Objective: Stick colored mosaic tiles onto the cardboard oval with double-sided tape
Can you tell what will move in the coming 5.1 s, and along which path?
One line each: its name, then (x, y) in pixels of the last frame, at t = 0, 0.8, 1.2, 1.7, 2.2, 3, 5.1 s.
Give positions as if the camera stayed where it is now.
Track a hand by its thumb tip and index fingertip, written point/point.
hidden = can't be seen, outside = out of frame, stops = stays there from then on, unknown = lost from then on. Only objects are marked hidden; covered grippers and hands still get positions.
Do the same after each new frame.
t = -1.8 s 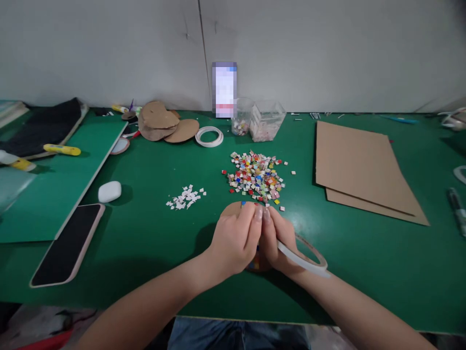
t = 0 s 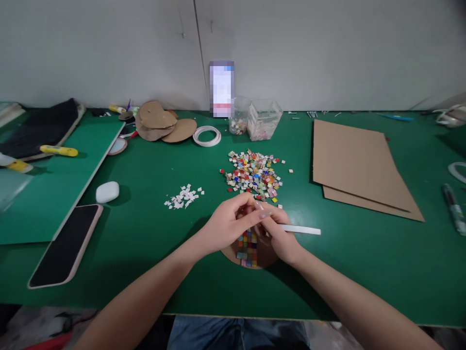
white double-sided tape roll: (296, 229) (298, 229) (296, 243) (296, 240) (311, 227) (300, 235) hidden
left hand: (266, 212)/(253, 220) (261, 210)/(252, 219) (256, 210)/(246, 219) (256, 207)/(249, 220) (259, 205)/(245, 216) (259, 210)/(253, 220) (245, 204)/(245, 210)
right hand: (257, 210)/(257, 227) (266, 206)/(262, 230) (251, 212)/(249, 227) (255, 206)/(258, 227) (274, 187)/(272, 216) (263, 200)/(261, 218) unknown

